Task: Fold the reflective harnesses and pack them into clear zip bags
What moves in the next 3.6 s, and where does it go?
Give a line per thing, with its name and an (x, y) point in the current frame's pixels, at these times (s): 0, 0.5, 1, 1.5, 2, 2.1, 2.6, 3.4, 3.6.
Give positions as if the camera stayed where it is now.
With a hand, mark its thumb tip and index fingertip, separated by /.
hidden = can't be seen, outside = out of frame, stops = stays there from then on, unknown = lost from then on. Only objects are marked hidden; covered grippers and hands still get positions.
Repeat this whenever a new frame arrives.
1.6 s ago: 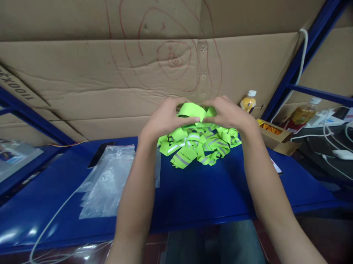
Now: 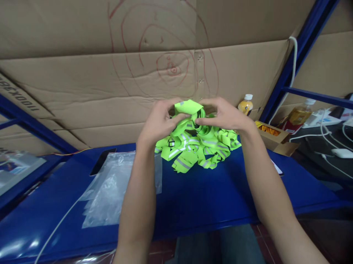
neon green reflective harness with black buckle: (192, 117) (210, 111) (202, 119) (195, 126) (200, 134) (200, 132) (200, 135) (194, 141) (190, 142)
left hand: (191, 115)/(189, 114) (189, 97)/(182, 103) (195, 123)/(191, 112) (202, 122)/(201, 96) (185, 118)/(191, 112) (183, 115)/(191, 110) (200, 119)/(195, 103) (193, 119)/(191, 111) (189, 119)/(189, 110)
right hand: (194, 123)/(193, 115) (208, 97)/(210, 99) unknown

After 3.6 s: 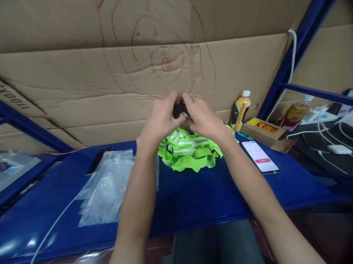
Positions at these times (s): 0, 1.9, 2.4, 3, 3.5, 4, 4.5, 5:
neon green reflective harness with black buckle: (186, 139) (173, 131) (179, 150) (181, 151) (186, 154) (187, 152) (185, 148) (181, 142)
left hand: (185, 116)/(184, 107) (20, 127)/outside (60, 118)/(71, 118) (107, 108)/(107, 107) (171, 119)/(175, 113) (181, 121)/(188, 109) (171, 115)/(173, 113) (182, 102)/(177, 112)
right hand: (189, 115)/(179, 105) (317, 67)/(309, 68) (285, 74)/(279, 70) (242, 88)/(242, 87) (186, 118)/(182, 108) (188, 117)/(182, 108) (189, 116)/(189, 115) (194, 103)/(184, 96)

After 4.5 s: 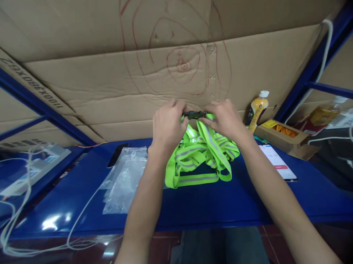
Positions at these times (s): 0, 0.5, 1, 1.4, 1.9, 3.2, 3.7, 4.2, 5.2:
neon green reflective harness with black buckle: (197, 150) (194, 145) (195, 144) (198, 141) (202, 140) (198, 131) (201, 129) (201, 126) (205, 122)
left hand: (186, 117)/(187, 115) (198, 106)/(192, 115) (202, 119)/(196, 115) (202, 114)/(202, 112) (202, 109)/(199, 115) (200, 109)/(195, 116) (206, 128)/(202, 113) (204, 112)/(199, 115) (200, 107)/(204, 110)
right hand: (203, 118)/(202, 116) (209, 106)/(199, 99) (201, 121)/(208, 124) (202, 117)/(205, 116) (208, 119)/(209, 119) (205, 117)/(189, 108) (204, 133)/(204, 126) (208, 115)/(210, 117) (211, 111)/(200, 102)

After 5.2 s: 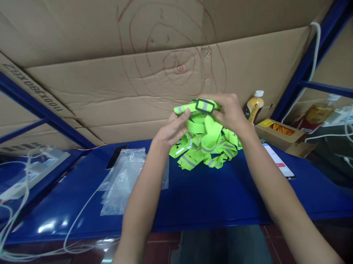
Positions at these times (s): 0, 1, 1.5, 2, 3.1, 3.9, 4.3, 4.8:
neon green reflective harness with black buckle: (201, 121) (196, 125) (202, 121) (204, 113) (195, 125) (198, 122) (198, 111) (186, 118)
left hand: (194, 106)/(199, 110) (192, 102)/(191, 110) (192, 92)/(198, 100) (199, 88)/(199, 95) (187, 99)/(194, 108) (198, 130)/(197, 113) (189, 101)/(194, 109) (189, 105)/(187, 107)
right hand: (207, 111)/(195, 102) (196, 127)/(202, 120) (203, 95)/(193, 88) (220, 86)/(202, 73) (195, 131)/(203, 126) (199, 136)/(191, 114) (195, 117)/(198, 108) (188, 131)/(180, 106)

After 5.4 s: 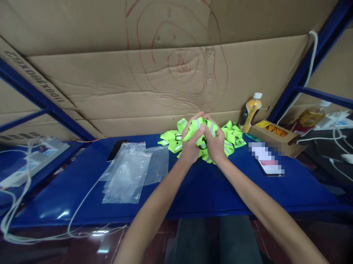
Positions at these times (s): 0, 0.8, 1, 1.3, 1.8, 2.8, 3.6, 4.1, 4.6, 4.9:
neon green reflective harness with black buckle: (200, 131) (201, 148) (198, 147) (188, 146) (195, 146) (199, 141) (201, 140) (191, 142) (194, 141) (197, 142)
left hand: (206, 126)/(205, 116) (207, 147)/(210, 140) (199, 141)/(201, 137) (183, 138)/(188, 136) (192, 138)/(197, 137) (206, 137)/(202, 139) (198, 130)/(201, 132) (195, 134)/(191, 134) (207, 142)/(196, 128) (210, 143)/(202, 130)
right hand: (202, 124)/(201, 121) (205, 138)/(205, 134) (206, 134)/(202, 134) (182, 158)/(191, 136) (188, 152)/(197, 140) (192, 147)/(202, 133) (197, 141)/(200, 133) (188, 152)/(193, 132) (201, 142)/(195, 134) (202, 139)/(202, 135)

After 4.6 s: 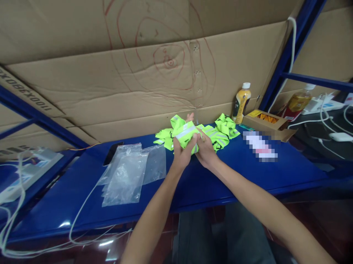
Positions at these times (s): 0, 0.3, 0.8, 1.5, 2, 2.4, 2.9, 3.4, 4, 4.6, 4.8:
neon green reflective harness with black buckle: (188, 135) (191, 135) (193, 136) (196, 140) (203, 135) (202, 134) (199, 135) (201, 136) (200, 140) (199, 139) (196, 142)
clear zip bag: (125, 177) (125, 177) (125, 177) (125, 177) (125, 177) (125, 165) (169, 136) (172, 139) (177, 144) stops
left hand: (199, 134)/(189, 122) (203, 135)/(194, 124) (189, 128)/(191, 134) (187, 131)/(197, 126) (156, 137)/(148, 133) (144, 160)/(120, 148) (188, 149)/(185, 117) (195, 148)/(185, 119) (199, 146)/(184, 127) (197, 148)/(187, 132) (196, 147)/(188, 131)
right hand: (193, 134)/(188, 129) (194, 131)/(196, 128) (188, 138)/(194, 129) (186, 142)/(189, 133) (199, 128)/(201, 125) (199, 128)/(202, 124) (192, 136)/(195, 128) (195, 136)/(197, 128) (194, 145)/(192, 136) (193, 141)/(192, 132) (191, 144)/(189, 135)

